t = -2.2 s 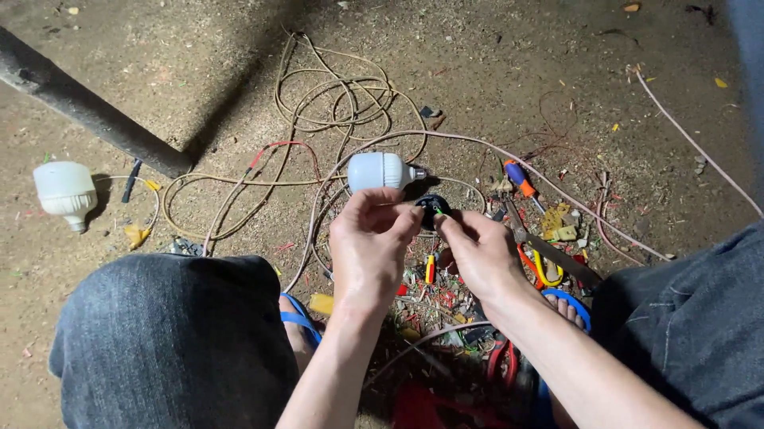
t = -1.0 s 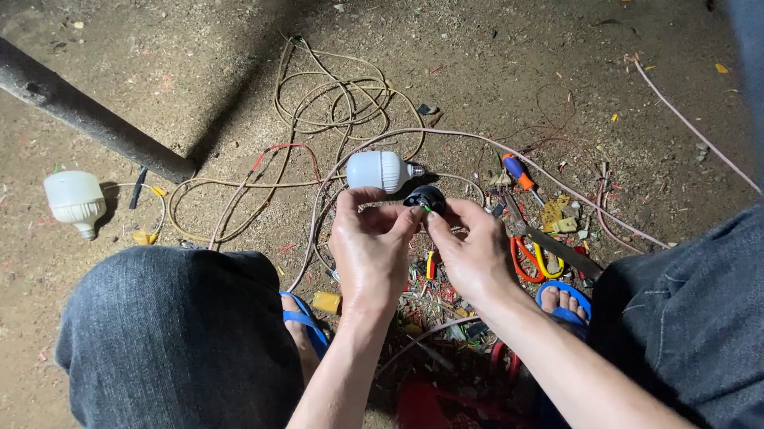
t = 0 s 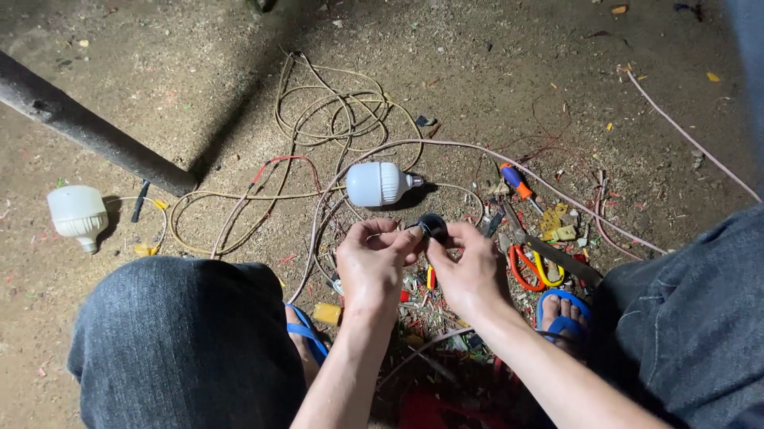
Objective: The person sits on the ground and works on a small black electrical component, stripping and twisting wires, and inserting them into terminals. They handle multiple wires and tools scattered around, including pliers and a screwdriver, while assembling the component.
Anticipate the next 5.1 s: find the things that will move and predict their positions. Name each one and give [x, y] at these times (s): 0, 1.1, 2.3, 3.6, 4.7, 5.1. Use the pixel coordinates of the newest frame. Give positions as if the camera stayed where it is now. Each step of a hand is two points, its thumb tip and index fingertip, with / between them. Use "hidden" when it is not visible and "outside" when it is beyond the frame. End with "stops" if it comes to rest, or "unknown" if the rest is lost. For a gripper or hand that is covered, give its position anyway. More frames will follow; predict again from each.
black round lamp socket: [431, 228] [416, 250] [417, 259] [421, 264] [424, 261] [426, 269]
left hand: [419, 228]/[394, 227] [410, 252]/[417, 221] [408, 257]/[405, 228] [410, 257]/[415, 250] [414, 258]/[421, 236] [417, 256]/[427, 240]
right hand: [434, 246]/[440, 233] [427, 260]/[430, 281] [429, 267]/[434, 286] [428, 264]/[432, 287] [435, 263]/[438, 272] [450, 283]/[451, 274]

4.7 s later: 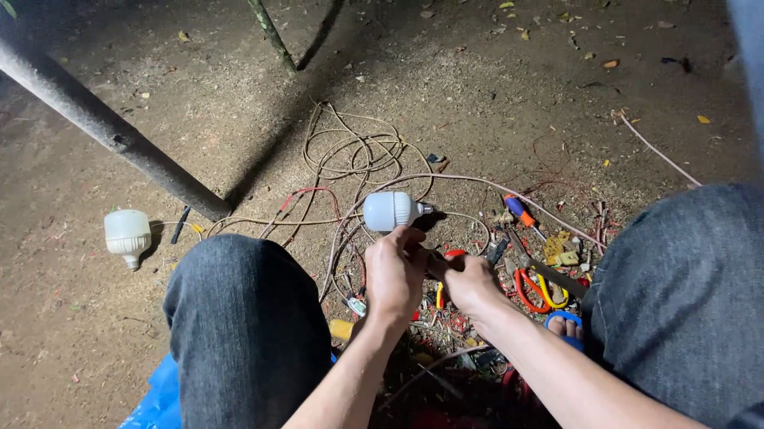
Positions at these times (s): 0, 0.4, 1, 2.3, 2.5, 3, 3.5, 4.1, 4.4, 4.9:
black round lamp socket: [430, 261] [430, 267] [427, 272] [427, 271] [426, 272] [430, 274] [427, 276] [429, 273] [431, 243] [428, 236]
left hand: [420, 252]/[426, 233] [422, 252]/[431, 238] [427, 261]/[415, 259] [412, 268]/[412, 258] [405, 261]/[412, 263] [412, 262]/[410, 271] [395, 253]/[412, 254] [405, 259]/[398, 217] [418, 233]/[389, 230] [435, 235]/[430, 241]
right hand: [440, 268]/[443, 277] [452, 282]/[453, 277] [435, 274]/[440, 283] [430, 275]/[437, 284] [437, 278]/[438, 281] [433, 275]/[435, 292] [433, 278]/[433, 291] [438, 274]/[444, 289] [437, 243]/[443, 253] [437, 237]/[441, 249]

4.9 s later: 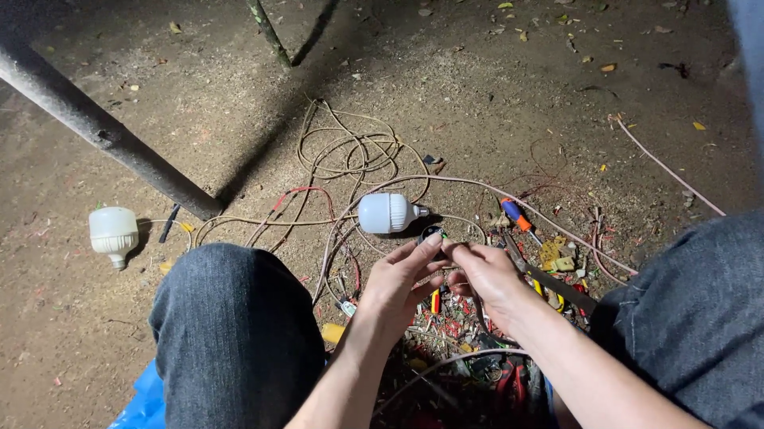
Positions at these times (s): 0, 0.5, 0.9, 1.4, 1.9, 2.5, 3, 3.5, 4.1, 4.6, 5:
black round lamp socket: [431, 240] [427, 246] [424, 247] [417, 250] [420, 254] [422, 265] [422, 268] [418, 269] [421, 270] stops
black electrical cable: [480, 316] [474, 317] [472, 318] [465, 308] [462, 307] [462, 325] [458, 325] stops
left hand: [439, 239]/[432, 244] [437, 244]/[427, 248] [434, 244]/[420, 250] [431, 248]/[411, 248] [436, 255]/[411, 249] [433, 270]/[419, 260] [433, 273]/[420, 266] [426, 276]/[415, 269] [430, 278]/[419, 269] stops
right hand: [440, 241]/[444, 253] [438, 245]/[440, 261] [437, 246]/[436, 259] [443, 246]/[439, 233] [452, 246]/[449, 248] [447, 252]/[457, 271] [450, 260]/[454, 277] [450, 270]/[450, 276] [452, 268]/[453, 285] [450, 273]/[455, 284] [456, 273]/[454, 290]

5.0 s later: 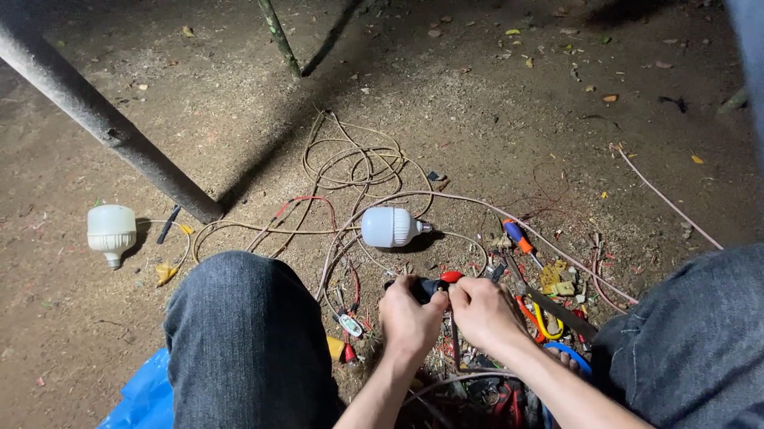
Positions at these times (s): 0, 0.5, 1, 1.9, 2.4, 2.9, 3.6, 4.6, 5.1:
black round lamp socket: [426, 290] [425, 290] [425, 290] [430, 282] [430, 280] [416, 265] [419, 249] [430, 250] [432, 253]
black electrical cable: [456, 346] [455, 346] [455, 348] [463, 332] [461, 330] [468, 318] hidden hidden hidden
left hand: [436, 299]/[422, 285] [429, 299]/[423, 295] [432, 299]/[422, 293] [439, 292]/[427, 282] [439, 290]/[425, 279] [427, 263]/[414, 264] [415, 245]/[411, 250] [408, 252]/[418, 262] [415, 247]/[422, 260]
right hand: [458, 289]/[455, 307] [455, 297]/[460, 308] [454, 294]/[457, 309] outside/[526, 4] unknown

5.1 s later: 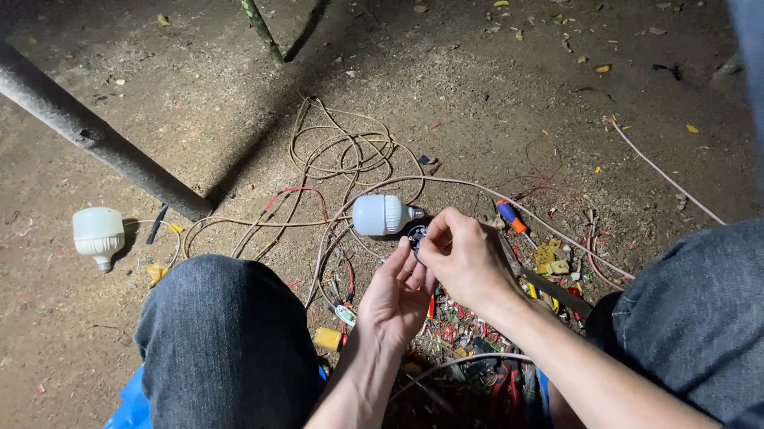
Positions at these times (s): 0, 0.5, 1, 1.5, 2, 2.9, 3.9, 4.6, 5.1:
right hand: [425, 247]/[431, 244] [429, 243]/[430, 243] [433, 248]/[434, 251] [435, 249]/[437, 251] [433, 244]/[430, 244] [426, 240]/[433, 255] [434, 246]/[434, 269] [431, 245]/[430, 270] [433, 244]/[435, 259]

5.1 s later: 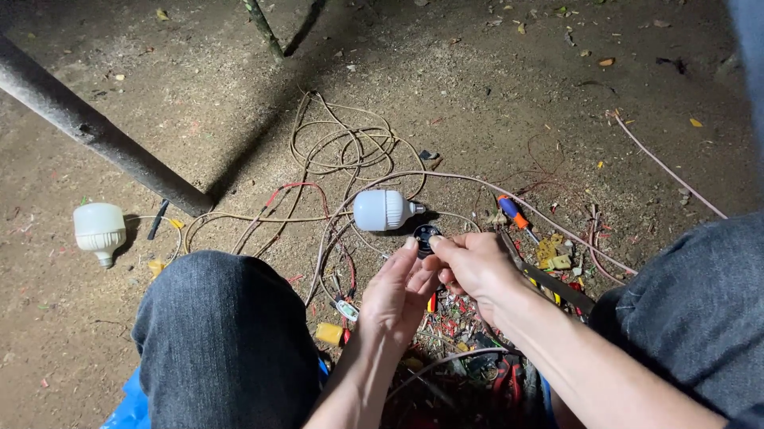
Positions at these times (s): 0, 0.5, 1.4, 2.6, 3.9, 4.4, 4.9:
black round lamp socket: [426, 240] [428, 244] [425, 249] [424, 251] [430, 259] [428, 266] [438, 255]
black electrical cable: hidden [484, 325] [472, 336] [474, 339] [486, 346] [495, 349] [497, 339]
left hand: [411, 241]/[414, 244] [412, 243]/[415, 248] [414, 254]/[418, 249] [409, 252]/[414, 258] [414, 278]/[409, 271] [408, 285]/[411, 278] [426, 278]/[426, 268]
right hand: [434, 241]/[437, 257] [436, 243]/[441, 253] [430, 250]/[427, 266] [426, 263]/[431, 271] [438, 276]/[440, 275] [435, 282]/[437, 278] [449, 265]/[450, 264]

